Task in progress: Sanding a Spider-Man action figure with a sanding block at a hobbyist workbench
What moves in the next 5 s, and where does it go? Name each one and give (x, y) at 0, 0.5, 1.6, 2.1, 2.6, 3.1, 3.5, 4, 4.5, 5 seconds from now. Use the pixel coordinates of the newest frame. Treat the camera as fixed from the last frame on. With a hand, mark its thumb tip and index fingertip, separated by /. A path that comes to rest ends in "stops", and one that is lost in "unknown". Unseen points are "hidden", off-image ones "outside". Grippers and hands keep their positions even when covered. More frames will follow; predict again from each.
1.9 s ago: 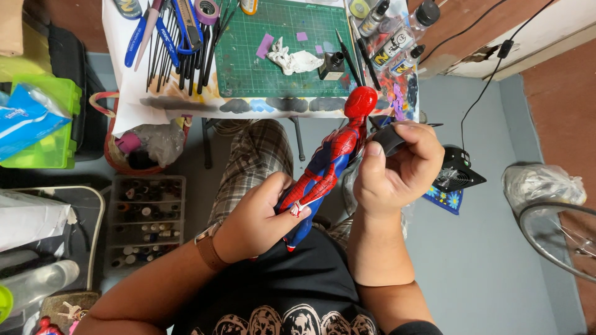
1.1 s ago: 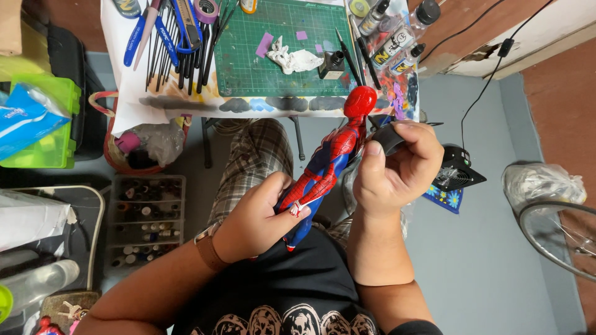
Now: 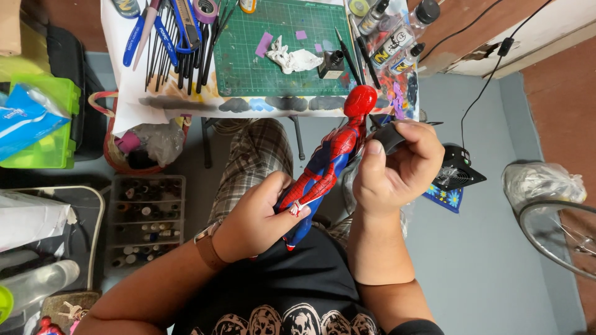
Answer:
Spider-Man action figure: (328, 162) (328, 162) (326, 156) (314, 154) (309, 165) (316, 171) (323, 174) (325, 179) stops
black bottle cap with applicator brush: (387, 138) (386, 139) (394, 122) (412, 131) (397, 144) (393, 156) (397, 166) (393, 178) (387, 176) (387, 175)
left hand: (304, 207)/(295, 195) (304, 207)/(294, 195) (302, 197)/(295, 186) (300, 184)/(294, 179) (298, 185)/(305, 178) (305, 185)/(320, 173) (310, 188)/(325, 170) (307, 192)/(319, 171) (310, 195)/(325, 171) (312, 195)/(327, 169)
right hand: (379, 140)/(403, 131) (375, 141)/(400, 132) (385, 125)/(406, 115) (411, 135)/(426, 120) (385, 148)/(409, 137) (376, 159)/(409, 145) (378, 170)/(412, 157) (366, 182)/(403, 170) (368, 175)/(403, 172) (368, 175)/(403, 169)

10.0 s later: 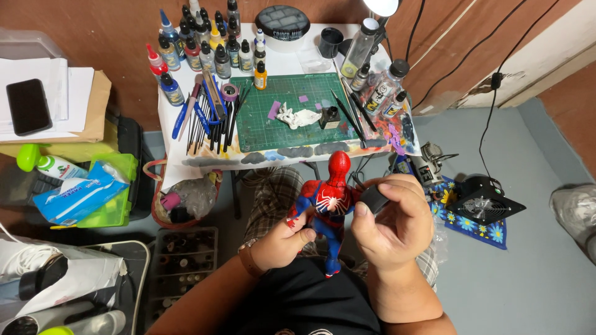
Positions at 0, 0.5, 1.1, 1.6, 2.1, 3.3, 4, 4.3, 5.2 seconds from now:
black bottle cap with applicator brush: (373, 198) (371, 190) (369, 171) (365, 171) (363, 171) stops
left hand: (321, 224)/(333, 203) (319, 224)/(333, 209) (318, 227)/(330, 215) stops
right hand: (356, 201)/(381, 188) (357, 193)/(380, 181) (358, 175)/(378, 162) (355, 175)/(375, 164) (354, 176)/(373, 162) (354, 175)/(373, 162) stops

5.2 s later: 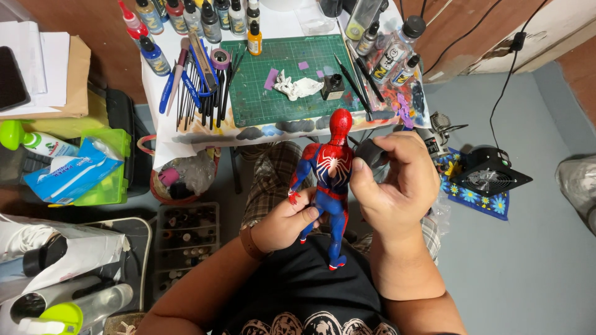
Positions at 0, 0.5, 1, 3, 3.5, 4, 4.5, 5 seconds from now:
Spider-Man action figure: (331, 190) (329, 187) (310, 167) (180, 31) (209, 66) (251, 77) (338, 166) (350, 174)
black bottle cap with applicator brush: (369, 153) (376, 150) (409, 157) hidden hidden hidden (490, 265) (440, 235)
left hand: (320, 209)/(332, 192) (318, 207)/(330, 192) (305, 184)/(312, 178) (174, 62)/(152, 25) (182, 80)/(168, 43) (208, 111)/(216, 70) (295, 171)/(313, 146) (297, 183)/(321, 154)
right hand: (355, 155)/(379, 141) (363, 154)/(384, 138) (403, 159)/(420, 143) unknown

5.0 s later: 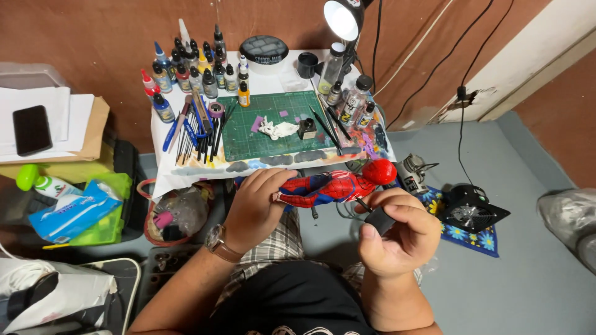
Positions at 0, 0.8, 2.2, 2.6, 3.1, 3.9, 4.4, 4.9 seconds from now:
right hand: (366, 226)/(393, 212) (360, 227)/(385, 213) (359, 228)/(384, 215) (359, 229)/(383, 216) (361, 229)/(387, 216) (359, 228)/(385, 216) (357, 229)/(381, 214) (356, 227)/(379, 213)

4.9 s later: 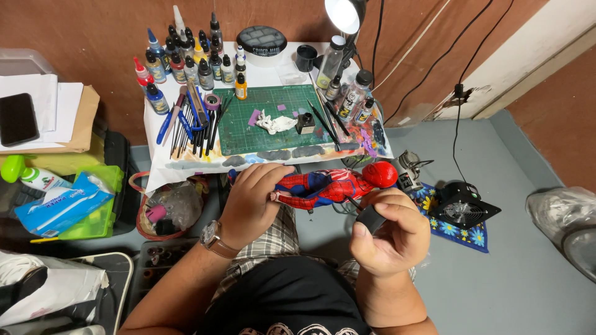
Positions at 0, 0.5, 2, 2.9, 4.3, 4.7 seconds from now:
Spider-Man action figure: (319, 188) (319, 187) (280, 140) (235, 127) (228, 113) (248, 142)
black bottle cap with applicator brush: (371, 219) (374, 218) (376, 220) (377, 228) (374, 223) (346, 143)
left hand: (271, 198)/(292, 169) (282, 189)/(292, 168) (265, 162)/(266, 144) (223, 142)/(218, 120) (225, 146)/(215, 126) (245, 165)/(246, 156)
right hand: (358, 223)/(382, 209) (357, 223)/(382, 208) (374, 221)/(379, 218) (377, 226)/(379, 229) (374, 222)/(376, 221) (340, 144)/(348, 133)

